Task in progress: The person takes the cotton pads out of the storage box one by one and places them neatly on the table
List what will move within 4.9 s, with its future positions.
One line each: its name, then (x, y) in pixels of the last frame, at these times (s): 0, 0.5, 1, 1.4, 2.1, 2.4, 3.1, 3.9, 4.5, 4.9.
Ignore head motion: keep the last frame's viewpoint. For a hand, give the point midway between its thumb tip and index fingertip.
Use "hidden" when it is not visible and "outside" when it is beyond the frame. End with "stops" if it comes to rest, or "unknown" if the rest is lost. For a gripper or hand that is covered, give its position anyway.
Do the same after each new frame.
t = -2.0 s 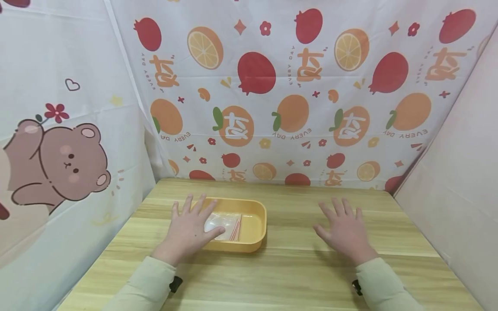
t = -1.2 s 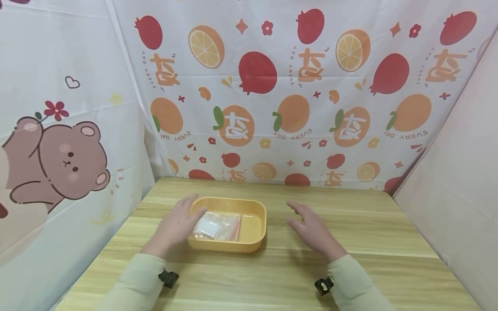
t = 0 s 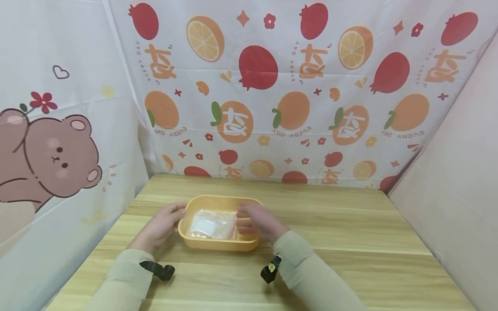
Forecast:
cotton pad in clear zip bag: (213, 225) (213, 225) (212, 224) (211, 224) (208, 223) (207, 223) (207, 224) (231, 215) (272, 211) (285, 220)
right hand: (225, 207) (221, 209) (218, 211) (217, 212) (214, 212) (209, 220) (202, 230) (219, 203) (259, 193) (270, 204)

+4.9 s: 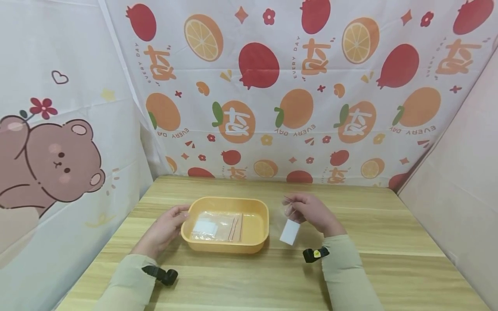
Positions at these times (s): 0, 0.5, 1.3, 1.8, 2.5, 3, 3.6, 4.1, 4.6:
cotton pad in clear zip bag: (286, 225) (286, 239) stops
right hand: (274, 205) (270, 221) (269, 216) (269, 210) (258, 203) (235, 210) (219, 215) stops

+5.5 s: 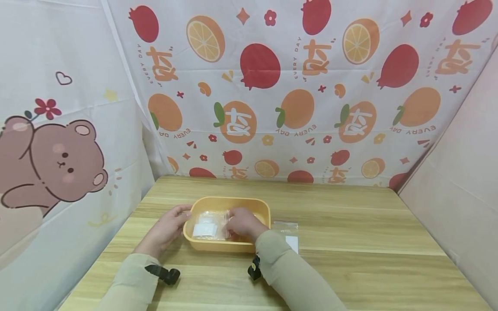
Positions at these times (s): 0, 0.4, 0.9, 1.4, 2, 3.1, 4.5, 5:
cotton pad in clear zip bag: (213, 226) (221, 220) (241, 217) (278, 216) (312, 224) (312, 237) stops
right hand: (212, 228) (217, 212) (234, 201) (267, 199) (298, 208) (301, 217) (260, 203) (231, 209)

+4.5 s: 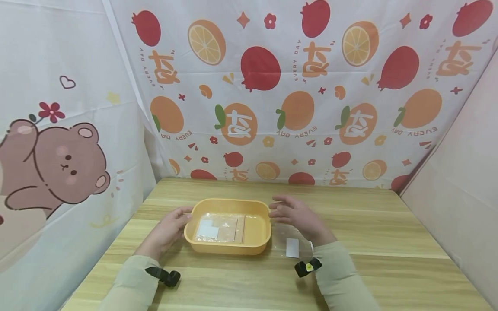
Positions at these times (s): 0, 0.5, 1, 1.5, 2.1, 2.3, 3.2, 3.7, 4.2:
cotton pad in clear zip bag: (217, 229) (217, 229) (217, 229) (217, 229) (212, 229) (211, 230) (210, 230) (216, 226) (236, 214)
right hand: (261, 204) (231, 210) (223, 214) (220, 220) (218, 215) (216, 218) (208, 237) (214, 226) (224, 206)

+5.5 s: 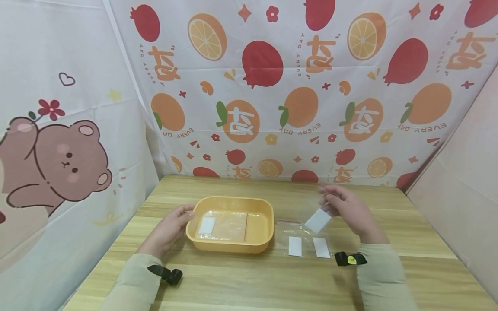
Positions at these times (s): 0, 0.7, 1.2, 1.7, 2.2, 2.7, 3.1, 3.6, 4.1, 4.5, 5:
cotton pad in clear zip bag: (321, 213) (348, 235) (349, 245) (345, 241) (345, 240) (345, 241) (346, 240) (345, 242) stops
right hand: (310, 194) (332, 217) (330, 230) (327, 228) (323, 221) (320, 221) (322, 222) (328, 224) (319, 212) (294, 205) (257, 204)

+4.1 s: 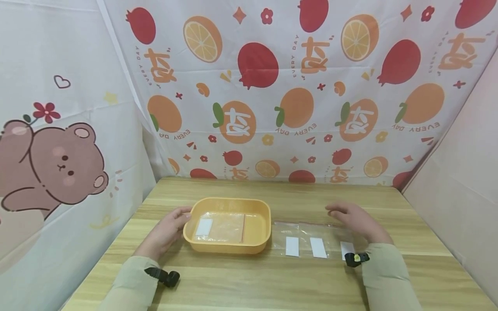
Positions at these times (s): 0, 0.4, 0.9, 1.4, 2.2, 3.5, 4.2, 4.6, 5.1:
cotton pad in clear zip bag: (219, 227) (219, 227) (219, 227) (219, 227) (217, 227) (215, 229) (216, 227) (220, 220) (245, 203)
right hand: (316, 211) (290, 205) (253, 204) (226, 211) (223, 213) (222, 236) (215, 221) (217, 204) (243, 185)

